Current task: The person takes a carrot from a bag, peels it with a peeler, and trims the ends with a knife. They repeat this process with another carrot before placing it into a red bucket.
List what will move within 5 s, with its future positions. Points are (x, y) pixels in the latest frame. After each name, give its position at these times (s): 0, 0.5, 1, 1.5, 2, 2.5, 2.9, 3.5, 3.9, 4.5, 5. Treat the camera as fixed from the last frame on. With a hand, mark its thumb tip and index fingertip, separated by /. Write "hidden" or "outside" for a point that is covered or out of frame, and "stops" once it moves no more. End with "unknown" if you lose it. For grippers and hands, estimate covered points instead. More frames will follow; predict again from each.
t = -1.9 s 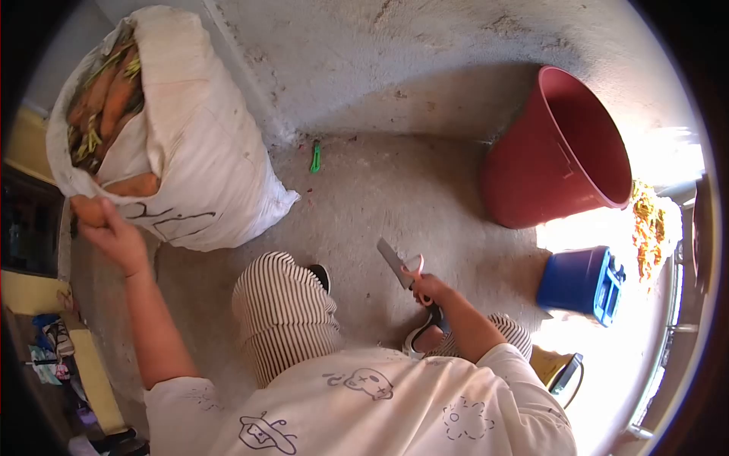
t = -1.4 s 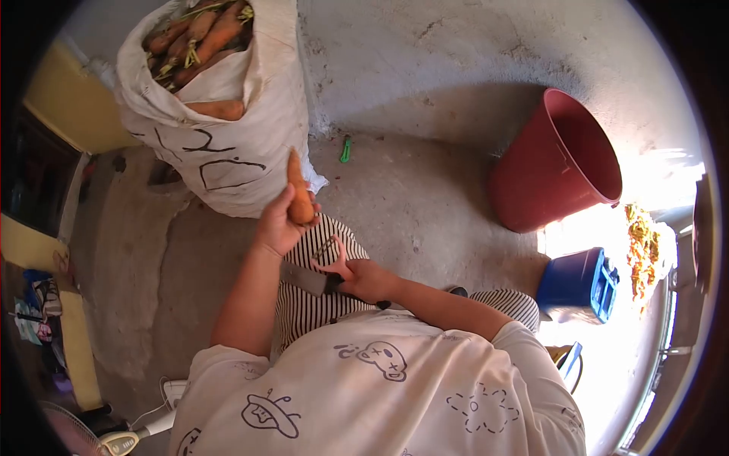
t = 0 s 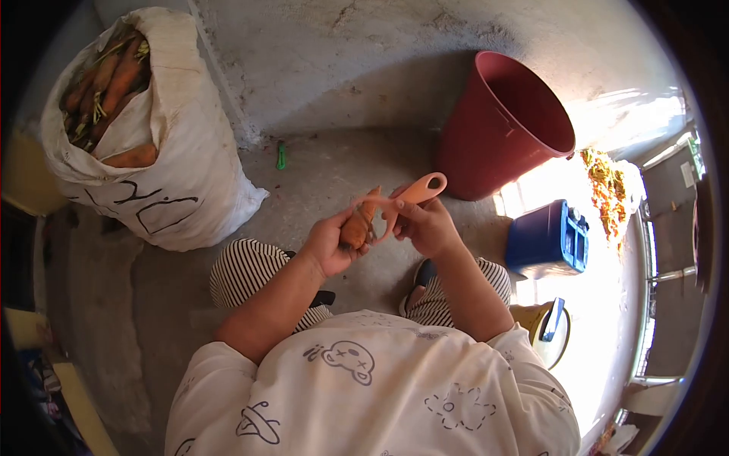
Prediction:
short tapered carrot: (359, 223) (355, 237) (355, 236) (356, 238) (359, 240) (358, 243) (357, 246) (360, 252) (357, 251) (360, 258) (352, 203)
pink Y-shaped peeler: (396, 203) (425, 184) (431, 185) (426, 188) (410, 204) (414, 200) (435, 190) (381, 239) (409, 209) (383, 234) (412, 196)
left hand: (350, 209)/(367, 215) (346, 225)/(363, 234) (347, 224)/(363, 232) (349, 226)/(365, 235) (351, 224)/(367, 232) (352, 228)/(366, 233) (352, 231)/(367, 239) (360, 230)/(376, 237) (356, 232)/(369, 238) (360, 234)/(375, 237) (351, 192)/(360, 188)
right hand: (397, 203)/(393, 199) (425, 176)/(423, 178) (432, 176)/(429, 177) (430, 181)/(427, 179) (420, 193)/(415, 191) (422, 189)/(417, 189) (440, 181)/(436, 182) (395, 218)/(389, 215) (417, 201)/(414, 200) (396, 219)/(388, 216) (425, 184)/(418, 181)

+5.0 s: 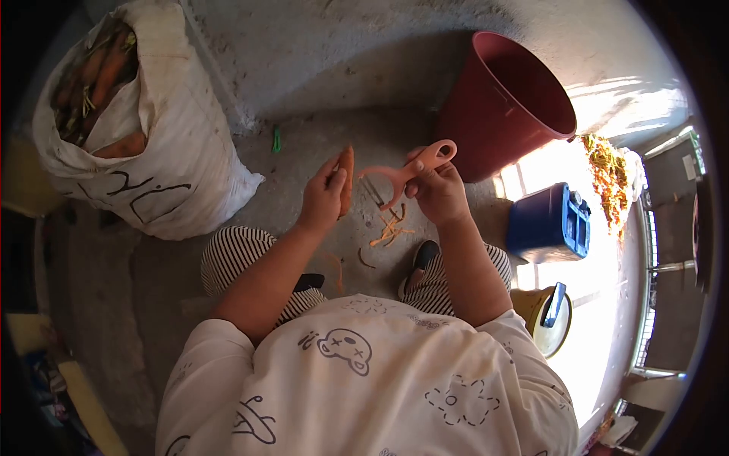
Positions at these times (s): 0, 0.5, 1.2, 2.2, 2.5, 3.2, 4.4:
short tapered carrot: (345, 182) (357, 222) (360, 232) (361, 234) (359, 232) (361, 234) (359, 238)
pink Y-shaped peeler: (406, 173) (430, 162) (385, 211) (403, 189) (405, 189) (398, 190) (428, 181)
left hand: (343, 171)/(353, 167) (356, 201)/(368, 208) (361, 205)/(375, 215) (362, 213)/(379, 220) (360, 211)/(376, 218) (362, 212)/(377, 217) (362, 223)/(375, 221)
right hand: (419, 160)/(413, 157) (430, 150)/(428, 150) (392, 197)/(387, 193) (410, 176)/(404, 177) (414, 177)/(407, 177) (405, 178)/(401, 176) (442, 168)/(436, 169)

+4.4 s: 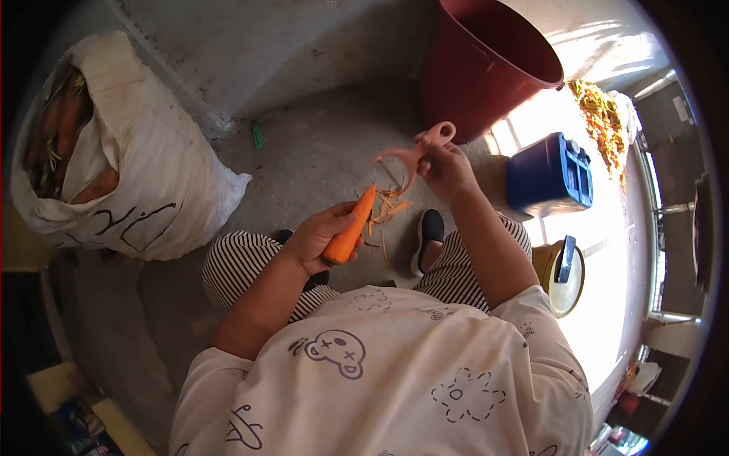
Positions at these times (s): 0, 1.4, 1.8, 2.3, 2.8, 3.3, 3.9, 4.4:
short tapered carrot: (350, 228) (345, 239) (265, 236) (287, 240) (342, 246) (345, 250) (339, 224) (343, 214)
pink Y-shaped peeler: (413, 154) (407, 166) (329, 248) hidden hidden hidden hidden hidden
black-handled knife: (317, 279) (317, 279) (280, 294) (340, 199) (351, 181) (353, 190) (365, 185) (514, 218)
left hand: (350, 211)/(364, 206) (344, 221)/(360, 222) (252, 219)/(276, 209) (286, 224)/(305, 207) (354, 226)/(368, 220) (368, 230)/(378, 232) (341, 201)/(355, 201) (341, 192)/(351, 186)
right hand: (427, 138)/(420, 140) (418, 158)/(414, 157) (300, 299)/(282, 284) (366, 232)/(365, 212) (379, 234)/(388, 205) (374, 234)/(398, 222) (380, 211)/(397, 211) (519, 237)/(522, 243)

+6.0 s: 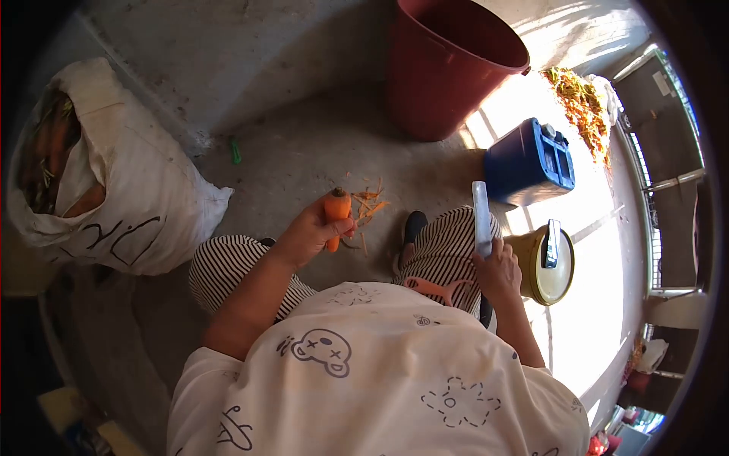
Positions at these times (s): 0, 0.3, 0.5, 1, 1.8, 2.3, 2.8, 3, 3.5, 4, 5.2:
short tapered carrot: (336, 217) (341, 213) (353, 224) (350, 228) (339, 229) (328, 206) (317, 209) (327, 215) (314, 211) (333, 206) hidden
pink Y-shaped peeler: (439, 290) (439, 290) (439, 290) (439, 290) hidden hidden hidden hidden hidden hidden (322, 243)
black-handled knife: (483, 236) (479, 225) (443, 185) (338, 177) (301, 205) (312, 175) (316, 171) (308, 173) (315, 169) (353, 189) (321, 228)
left hand: (351, 221)/(351, 209) (361, 231)/(353, 212) (374, 242)/(363, 227) (366, 247)/(362, 223) (343, 256)/(344, 246) (340, 214)/(329, 207) (333, 230)/(333, 215) (339, 232)/(338, 212) (327, 204)/(330, 202) (328, 191)/(339, 186) (267, 173)/(266, 164)
right hand: (480, 255)/(497, 245) (484, 249)/(493, 238) (457, 208)/(454, 204) (354, 254)/(373, 207) (335, 245)/(355, 211) (327, 208)/(350, 204) (331, 230)/(353, 202) (327, 236)/(353, 199) (323, 202)/(341, 202) (340, 178)/(340, 184) (329, 231)/(329, 231)

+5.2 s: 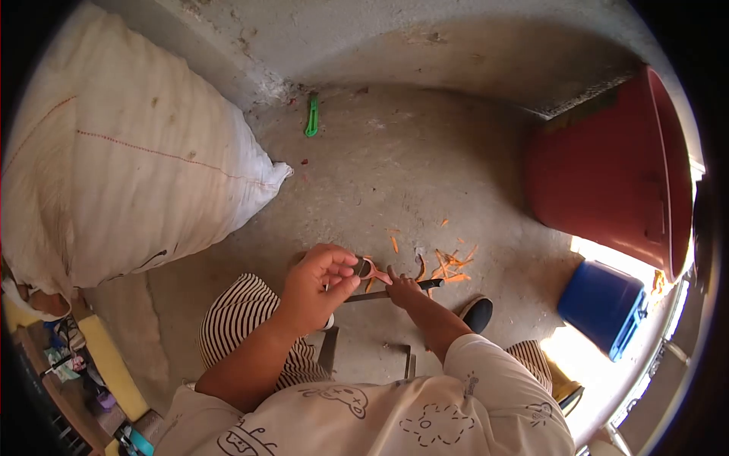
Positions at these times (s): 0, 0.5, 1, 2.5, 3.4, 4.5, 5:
pink Y-shaped peeler: (375, 272) (381, 272) (401, 272) (351, 451) outside outside outside
black-handled knife: (385, 294) (386, 295) (391, 293) outside hidden hidden hidden
left hand: (349, 282)/(353, 264) (358, 286)/(363, 268) (367, 286)/(373, 270) (351, 455)/(367, 445) unknown
right hand: (391, 293)/(391, 286) (395, 291)/(394, 279) (401, 289)/(397, 280) outside/(514, 450) outside outside outside

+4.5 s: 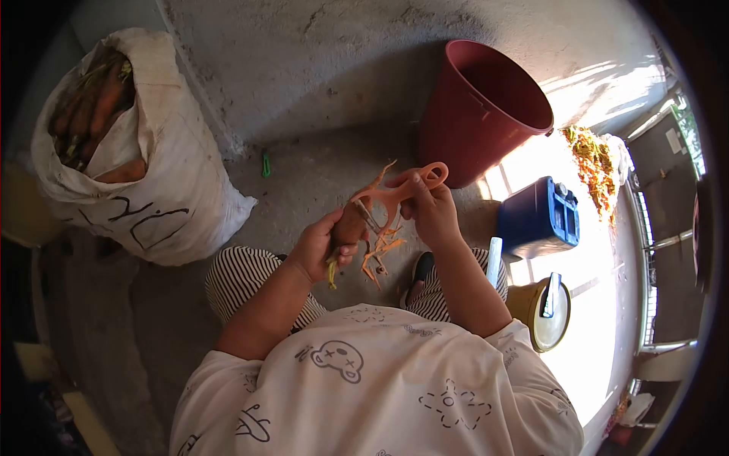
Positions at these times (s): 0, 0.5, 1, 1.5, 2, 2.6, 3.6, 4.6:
carrot with green stem: (352, 223) (361, 233) (363, 237) (363, 240) (356, 245) (363, 243) (352, 248) (355, 246)
pink Y-shaped peeler: (396, 193) (396, 207) (404, 201) (420, 188) (372, 228) (397, 204) (421, 189) (414, 199)
left hand: (338, 204)/(363, 216) (349, 217)/(370, 232) (348, 229)/(366, 239) (348, 232)/(367, 244) (347, 228)/(364, 241) (347, 231)/(369, 247) (339, 232)/(364, 249) (345, 231)/(366, 243)
right hand: (414, 174)/(402, 181) (410, 181)/(399, 182) (411, 182)/(409, 183) (426, 177)/(424, 180) (379, 207)/(378, 209) (408, 186)/(406, 189) (431, 176)/(427, 178) (431, 180)/(426, 182)

